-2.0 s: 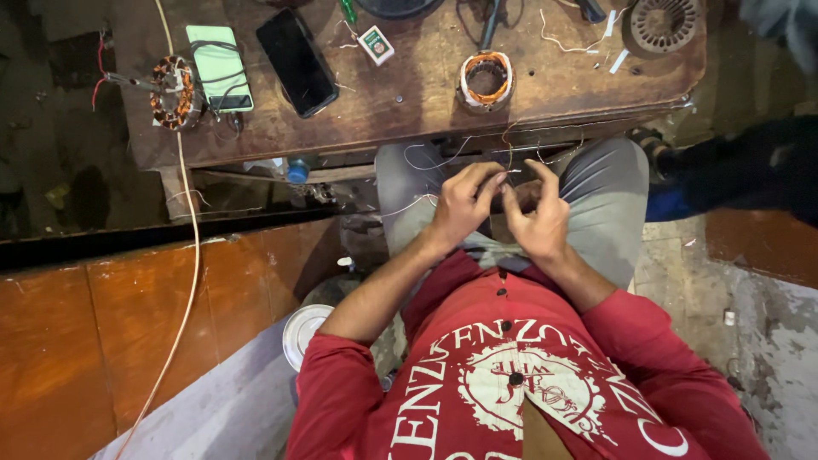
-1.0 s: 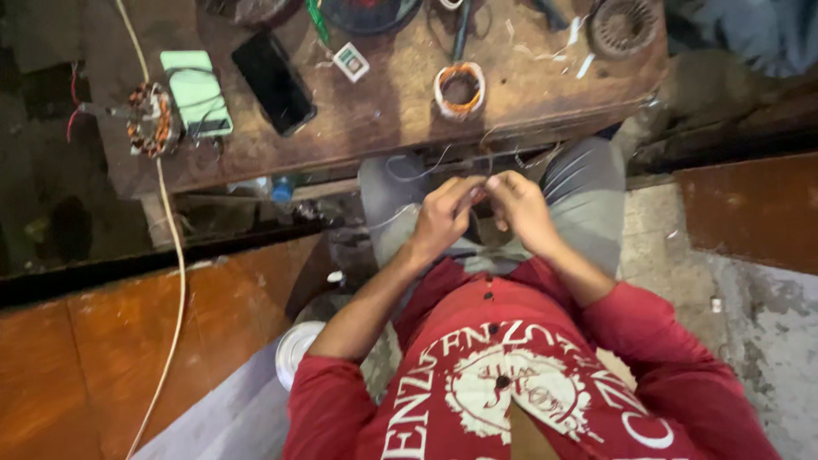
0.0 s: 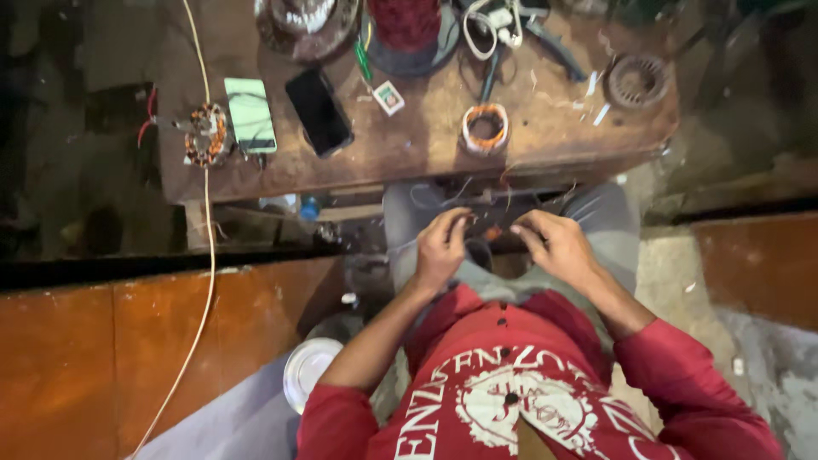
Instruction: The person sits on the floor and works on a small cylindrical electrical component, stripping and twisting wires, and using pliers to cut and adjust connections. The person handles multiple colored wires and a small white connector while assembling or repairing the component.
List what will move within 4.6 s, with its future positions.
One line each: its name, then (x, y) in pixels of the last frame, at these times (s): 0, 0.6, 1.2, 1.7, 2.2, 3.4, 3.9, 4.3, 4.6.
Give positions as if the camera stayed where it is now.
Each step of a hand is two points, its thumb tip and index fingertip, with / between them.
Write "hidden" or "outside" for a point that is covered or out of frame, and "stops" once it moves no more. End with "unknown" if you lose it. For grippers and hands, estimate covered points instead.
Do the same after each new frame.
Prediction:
thin red wire: (492, 222) (479, 194) (487, 204) (488, 213) (469, 206) (491, 205) stops
left hand: (458, 220)/(462, 211) (464, 193)/(477, 197) (477, 195)/(480, 198) (474, 205)/(479, 207) (473, 225)/(478, 224) (478, 194)/(483, 199) (479, 199)/(482, 199) stops
right hand: (515, 223)/(517, 217) (490, 195)/(486, 196) (503, 212)/(497, 207) (496, 223)/(492, 225) (474, 196)/(471, 196) (512, 221)/(499, 216) (494, 216)/(489, 215) (494, 215)/(489, 213) (503, 223)/(495, 221)

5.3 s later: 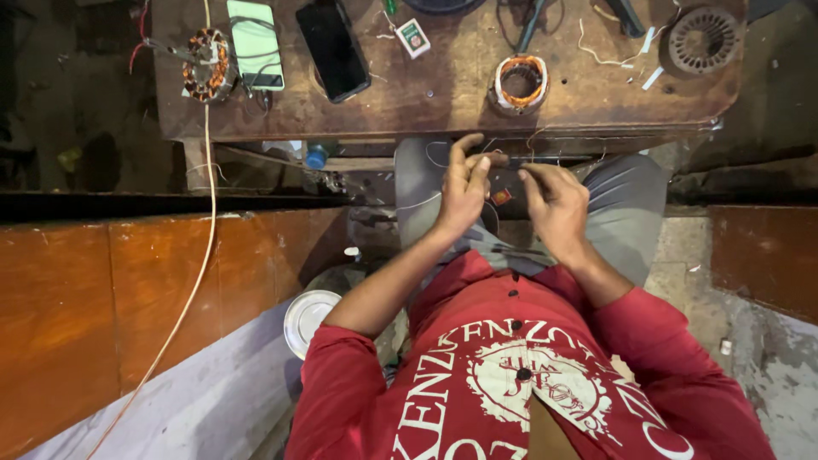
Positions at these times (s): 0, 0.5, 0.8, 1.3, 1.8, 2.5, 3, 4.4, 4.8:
thin red wire: (509, 162) (518, 167) (518, 171) (517, 175) (519, 174) (515, 178) (515, 178) (504, 189) (462, 191)
left hand: (486, 158)/(485, 140) (510, 169)/(509, 162) (510, 174)/(510, 167) (509, 176)/(513, 169) (508, 177)/(515, 171) (504, 182)/(512, 174) (503, 180)/(512, 173) (480, 215)/(496, 205) (408, 233)/(412, 208)
right hand: (525, 171)/(527, 163) (521, 180)/(525, 171) (521, 180)/(527, 171) (525, 178)/(523, 160) (518, 180)/(524, 172) (524, 186)/(535, 172) (522, 180)/(526, 174) (520, 179)/(523, 173) (510, 184)/(506, 183)

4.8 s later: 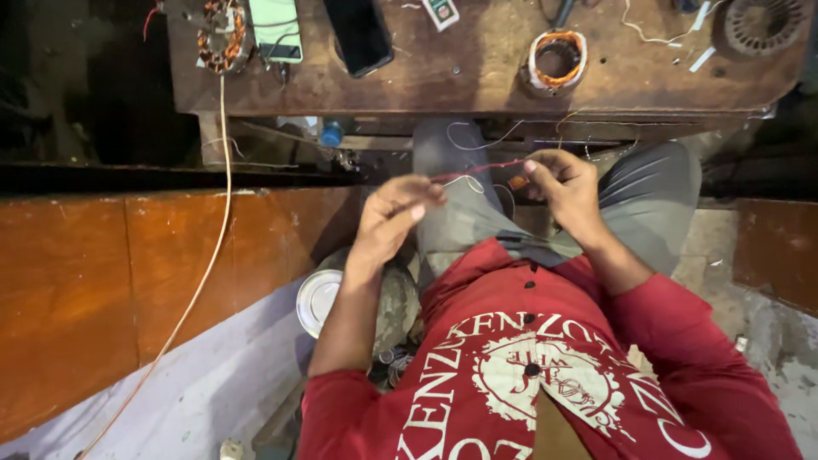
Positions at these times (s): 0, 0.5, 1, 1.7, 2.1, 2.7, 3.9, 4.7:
thin red wire: (479, 169) (469, 153) hidden hidden hidden hidden hidden hidden
left hand: (421, 210)/(426, 184) (405, 142)/(402, 139) (475, 196)/(475, 187) (499, 220)/(504, 220) (494, 210)/(499, 215) (485, 198)/(495, 207) (484, 202)/(492, 211) (465, 188)/(474, 198)
right hand: (530, 163)/(525, 161) (534, 153)/(527, 167) (598, 153)/(570, 173) (552, 190)/(559, 191) (547, 188)/(556, 190) (528, 199)/(526, 187) (540, 193)/(548, 189) (540, 189)/(548, 184)

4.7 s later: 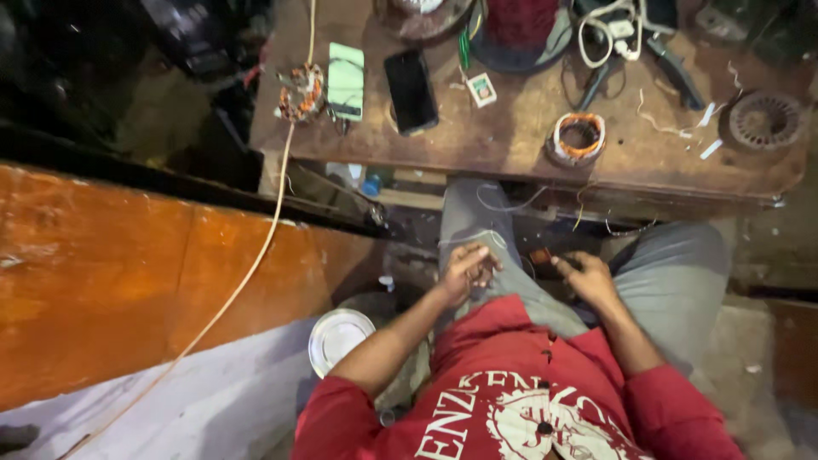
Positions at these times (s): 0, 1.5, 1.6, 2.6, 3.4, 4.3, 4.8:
wooden drawer: hidden (593, 201) (599, 199) (618, 232) (619, 224) (630, 222) (614, 218)
left hand: (482, 250)/(491, 260) (492, 258)/(496, 266) (486, 259)/(489, 268) (481, 268)/(485, 277) (498, 263)/(501, 270) (524, 185)/(544, 182) (479, 141)/(507, 139)
right hand: (556, 261)/(564, 257) (597, 232)/(612, 223) (595, 232)/(612, 220) (629, 234)/(633, 228) (636, 222)/(634, 193) (678, 255)/(693, 235) (632, 226)/(669, 201)

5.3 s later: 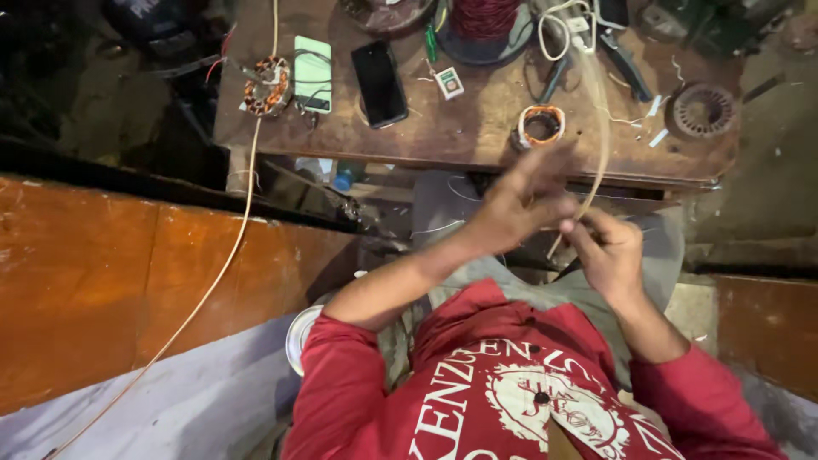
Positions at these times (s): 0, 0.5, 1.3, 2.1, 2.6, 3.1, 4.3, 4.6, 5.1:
long cream insulation sleeve: (601, 153) (538, 113) (510, 109) (478, 65) (465, 59) (522, 82) (514, 137) stops
blue-handled metal snips: (613, 51) (613, 51) (613, 51) (624, 93) (600, 73) (673, 152) (486, 220) (487, 223) (512, 223)
left hand: (562, 206)/(564, 150) (471, 198)/(477, 189) (493, 189)/(506, 192) (480, 205)/(490, 194) (478, 199)/(489, 189) (478, 195)/(491, 184) (440, 190)/(450, 185) (440, 193)/(450, 187) (429, 175)/(433, 170)
right hand: (560, 228)/(555, 215) (596, 133)/(588, 139) (515, 138)/(513, 142) (566, 88)/(624, 42) (574, 110)/(643, 39) (686, 218)/(665, 178) (508, 266)/(491, 215) (508, 268)/(490, 216) (530, 273)/(516, 217)

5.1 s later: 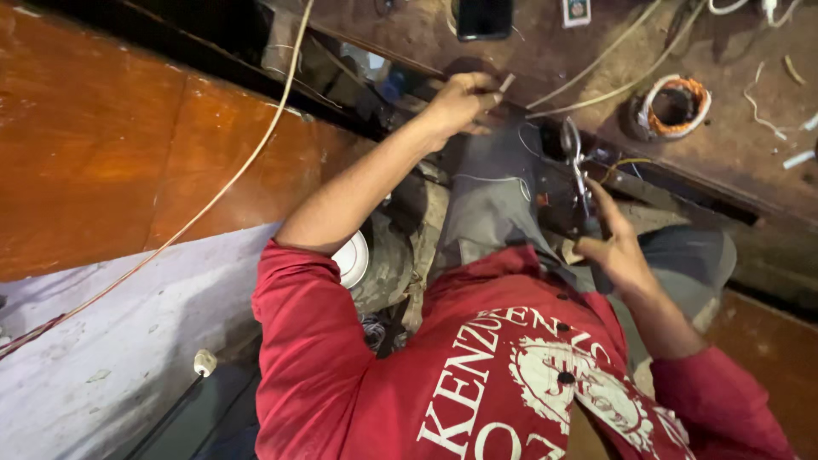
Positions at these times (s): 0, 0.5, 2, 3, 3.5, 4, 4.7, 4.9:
thin red wire: hidden hidden hidden hidden hidden (614, 186) (656, 245) (657, 240)
long cream insulation sleeve: (620, 79) (637, 68) (616, 108) (628, 107) stops
blue-handled metal snips: (582, 185) (591, 167) (580, 165) outside stops
short cream sleeve pieces: (506, 84) (536, 107) (530, 112) (622, 206) (592, 173) (607, 244) (667, 259) (665, 250)
thin yellow wire: (619, 165) (619, 165) (619, 165) (619, 165) (619, 165) (647, 184) (634, 175) (623, 169)
left hand: (499, 98)/(503, 93) (530, 120)/(533, 115) (517, 120)/(535, 107) (597, 212)/(595, 164) (553, 158)/(563, 147) (603, 246)/(655, 231) (639, 242)/(657, 235) (645, 241)/(659, 232)
right hand: (579, 245)/(586, 178) (589, 203)/(581, 158) (589, 230)/(594, 158) (613, 210)/(611, 205) (588, 181)/(585, 176) (600, 252)/(596, 248) (658, 267)/(664, 258) (659, 262)/(665, 249)

